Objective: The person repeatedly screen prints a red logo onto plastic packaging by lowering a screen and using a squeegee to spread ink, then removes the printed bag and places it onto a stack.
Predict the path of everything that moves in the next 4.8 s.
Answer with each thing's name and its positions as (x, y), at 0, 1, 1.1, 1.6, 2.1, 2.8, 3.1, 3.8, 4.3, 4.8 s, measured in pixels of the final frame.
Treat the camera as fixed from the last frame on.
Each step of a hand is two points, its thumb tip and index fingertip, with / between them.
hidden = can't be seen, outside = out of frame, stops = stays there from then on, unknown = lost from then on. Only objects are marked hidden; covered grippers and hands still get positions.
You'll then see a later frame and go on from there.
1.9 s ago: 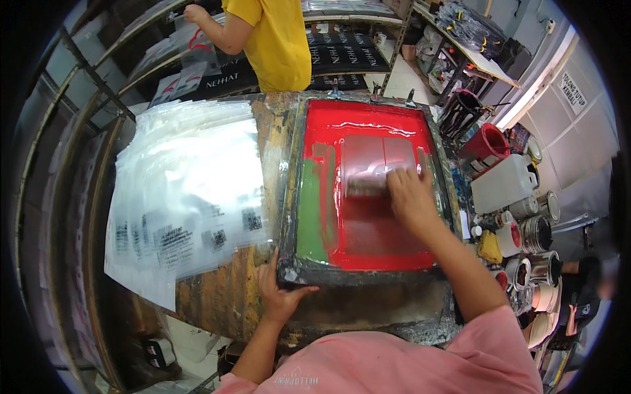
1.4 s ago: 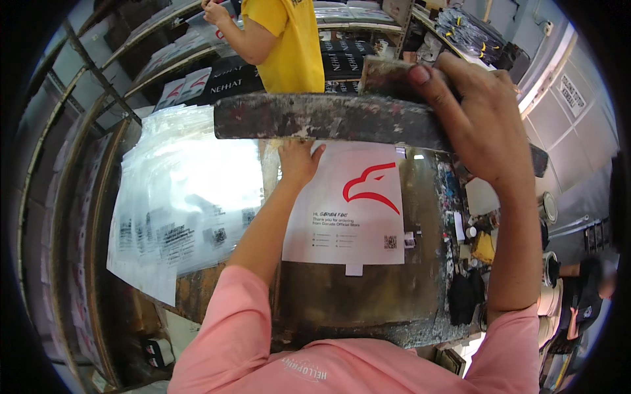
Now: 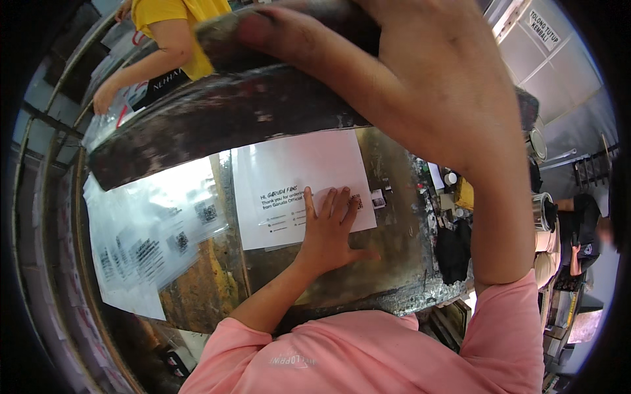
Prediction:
screen printing frame with red ink: (306, 103) (309, 152) (309, 152) (309, 152) (296, 124) (264, 84) (296, 64) (293, 90) (273, 80) (270, 107)
wooden squeegee: (286, 37) (336, 213) (320, 183) (319, 93) (330, 97) outside outside (339, 39) (304, 14) (248, 37)
clear printed plastic bag: (303, 187) hidden hidden hidden (292, 218) (233, 175) (167, 166) (132, 106) (132, 106) hidden
clear printed plastic bag: hidden hidden hidden hidden hidden hidden hidden (165, 218) (243, 184) (298, 192)
left hand: (373, 256)/(351, 198) (278, 271)/(235, 236) (277, 279)/(234, 242) (283, 277)/(229, 241) (224, 174)/(197, 159) (176, 158)/(178, 159) (128, 166)/(121, 165) (158, 220)/(131, 221) (325, 252)/(298, 201) (377, 262)/(360, 206)
right hand: (268, 48)/(340, 22) (348, 215)/(336, 200) (337, 187)/(324, 172) (326, 97)/(317, 82) (310, 107)/(367, 83) outside (383, 4)/outside (340, 36)/(371, 5) outside/(338, 27) (305, 62)/(371, 56)

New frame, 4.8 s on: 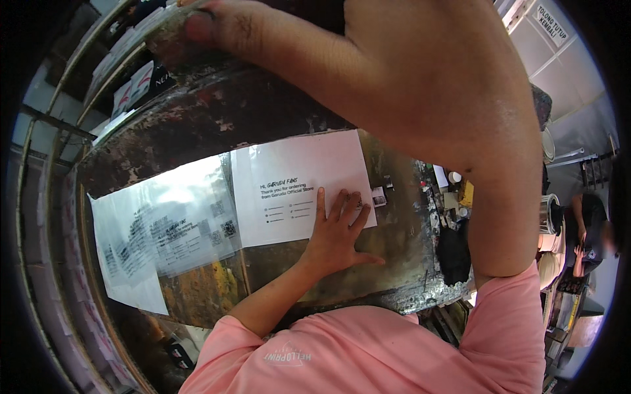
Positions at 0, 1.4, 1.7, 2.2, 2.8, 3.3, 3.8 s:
screen printing frame with red ink: (266, 103) (297, 136) (319, 145) (320, 148) (315, 145) (281, 64) (266, 95)
wooden squeegee: (227, 34) (304, 148) (341, 202) (317, 96) (333, 185) outside (289, 6)
clear printed plastic bag: (301, 187) (294, 247) hidden hidden hidden (297, 163) (220, 202)
left hand: (379, 262)/(364, 204) (202, 262)/(171, 208) (277, 261)/(232, 230) (286, 275)/(238, 236) (280, 268)/(223, 235) (253, 115)/(246, 109) (157, 205)/(160, 208)
right hand: (285, 61)/(370, 49) (286, 154)/(337, 114) (349, 212)/(345, 193) (330, 100)/(318, 86) (332, 199)/(343, 176) outside outside

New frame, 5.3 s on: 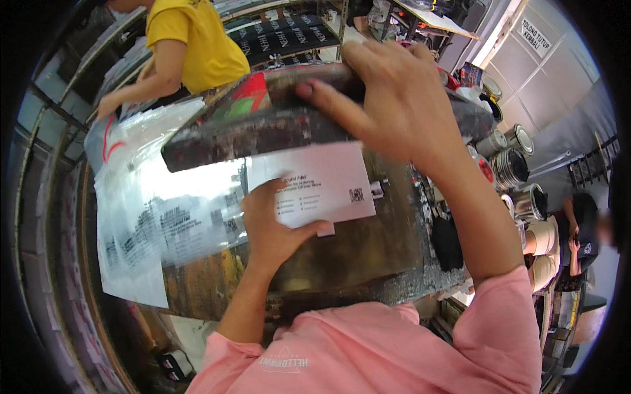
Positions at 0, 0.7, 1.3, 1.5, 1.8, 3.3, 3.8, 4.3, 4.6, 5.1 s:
screen printing frame with red ink: (306, 113) (287, 83) (316, 151) (316, 151) (316, 151) (260, 96) (277, 87) (296, 88) (291, 81) (308, 136)
wooden squeegee: (330, 87) (297, 42) (339, 207) (324, 187) (308, 100) (310, 35) (312, 33) (293, 31) (289, 32) (329, 151)
clear printed plastic bag: (311, 182) (305, 171) hidden hidden hidden (223, 182) (132, 200) (132, 200) (132, 200) hidden
clear printed plastic bag: hidden hidden hidden hidden hidden hidden (216, 190) (305, 178) (303, 175) (306, 219)
left hand: (320, 225)/(285, 179) (366, 242)/(349, 202) (282, 257)/(241, 223) (282, 266)/(240, 230) (284, 271)/(238, 239) (165, 197)/(168, 200) (303, 252)/(266, 214) (375, 244)/(352, 202) (375, 246)/(354, 205) (251, 227)/(202, 180)
right hand: (310, 90)/(357, 72) (276, 6)/(369, 63) (350, 209)/(341, 193) (338, 185)/(329, 175) (316, 102)/(308, 87) (311, 20)/(359, 26) (319, 29)/(360, 28) (306, 41)/(363, 53) (302, 31)/(358, 43) (330, 162)/(347, 128)

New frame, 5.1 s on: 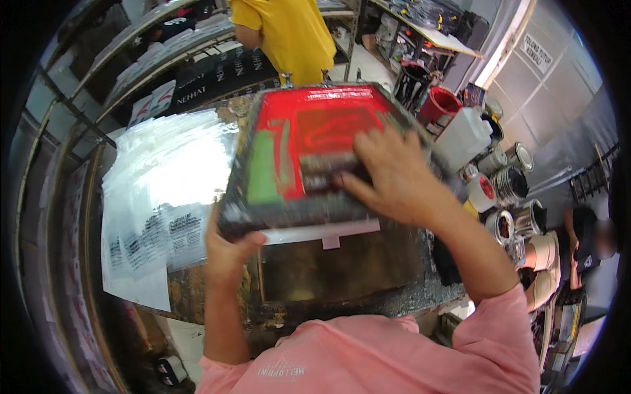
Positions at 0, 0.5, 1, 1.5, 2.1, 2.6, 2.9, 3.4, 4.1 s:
screen printing frame with red ink: (325, 153) (323, 164) (323, 164) (318, 147) (286, 83) (278, 114) (295, 110) (326, 110) (320, 121)
wooden squeegee: (345, 167) (334, 187) (334, 109) (353, 171) (336, 30) (334, 65) (327, 62) (302, 73) (341, 80)
clear printed plastic bag: (320, 231) (320, 231) (320, 231) (320, 231) (318, 184) (179, 207) (173, 217) stops
clear printed plastic bag: hidden hidden hidden hidden hidden hidden (271, 190) (316, 197) (314, 191)
left hand: (267, 234)/(221, 186) (294, 278)/(254, 240) (299, 275)/(251, 238) (260, 222)/(222, 190) (268, 143)/(265, 140) (164, 229)/(146, 225) (343, 261)/(318, 213) (382, 267)/(368, 221) (373, 251)/(356, 217)
right hand: (345, 178)/(362, 147) (349, 188)/(340, 179) (341, 113)/(335, 98) (349, 185)/(374, 162) (334, 26)/(363, 40) (341, 73)/(374, 61) (332, 67)/(360, 62) (342, 93)/(385, 95) (330, 83)/(367, 69)

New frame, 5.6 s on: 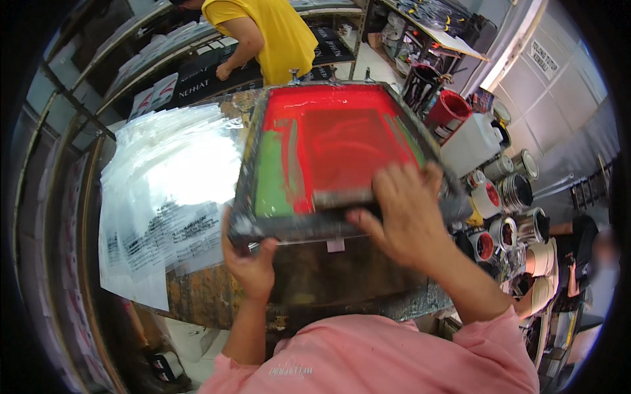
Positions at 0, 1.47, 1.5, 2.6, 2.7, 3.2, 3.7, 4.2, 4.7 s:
screen printing frame with red ink: (337, 156) (317, 104) (321, 107) (310, 123) (315, 119) (336, 166) (337, 168) (337, 168) (329, 112)
wooden squeegee: (363, 198) (348, 61) (351, 67) (336, 70) (347, 70) (354, 214) (337, 115) (343, 154) (356, 62)
clear printed plastic bag: hidden hidden hidden (338, 183) (341, 182) hidden hidden hidden (321, 183)
left hand: (288, 240)/(241, 209) (142, 215)/(132, 218) (169, 222)/(153, 218) (373, 260)/(362, 220) (362, 249)/(349, 215) (296, 265)/(258, 233) (297, 278)/(254, 237) (297, 274)/(250, 238) (277, 144)/(261, 137)
right hand: (356, 205)/(379, 180) (354, 61)/(387, 54) (358, 67)/(388, 50) (348, 76)/(389, 69) (343, 75)/(384, 67) (366, 221)/(362, 202) (347, 123)/(339, 110) (361, 157)/(354, 144) (356, 60)/(395, 56)

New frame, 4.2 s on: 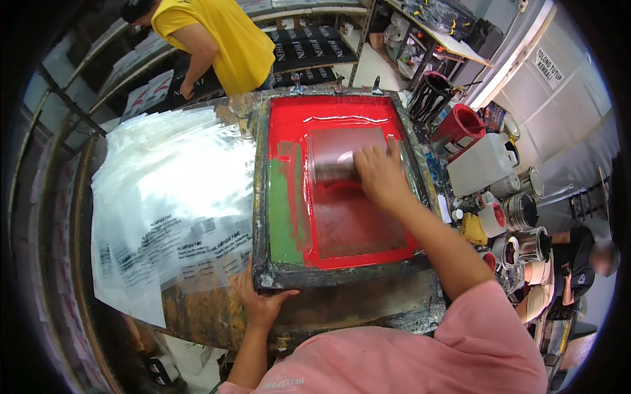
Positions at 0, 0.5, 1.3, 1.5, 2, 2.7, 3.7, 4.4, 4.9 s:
screen printing frame with red ink: (341, 182) (336, 123) (311, 109) (330, 117) (290, 93) (342, 177) (341, 178) (327, 117) (311, 107)
wooden squeegee: (350, 169) (388, 84) (377, 69) (395, 89) (380, 167) (367, 218) (349, 144) (390, 62) (379, 43)
clear printed plastic bag: hidden (331, 210) (196, 228) (171, 210) (171, 210) hidden hidden hidden hidden
clear printed plastic bag: hidden hidden (240, 234) (252, 231) (344, 197) hidden hidden (332, 171) (330, 184)
left hand: (299, 294)/(249, 257) (279, 156)/(262, 147) (146, 227)/(137, 228) (301, 252)/(268, 217) (386, 282)/(373, 234) (295, 281)/(255, 241) (303, 294)/(253, 255) (282, 144)/(279, 138) (294, 139)/(282, 136)
right hand: (368, 172)/(362, 159) (394, 84)/(431, 79) (403, 65)/(418, 75) (393, 72)/(433, 88) (394, 92)/(423, 102) (378, 231)/(381, 208) (362, 151)/(358, 138) (389, 47)/(423, 67) (390, 28)/(427, 61)

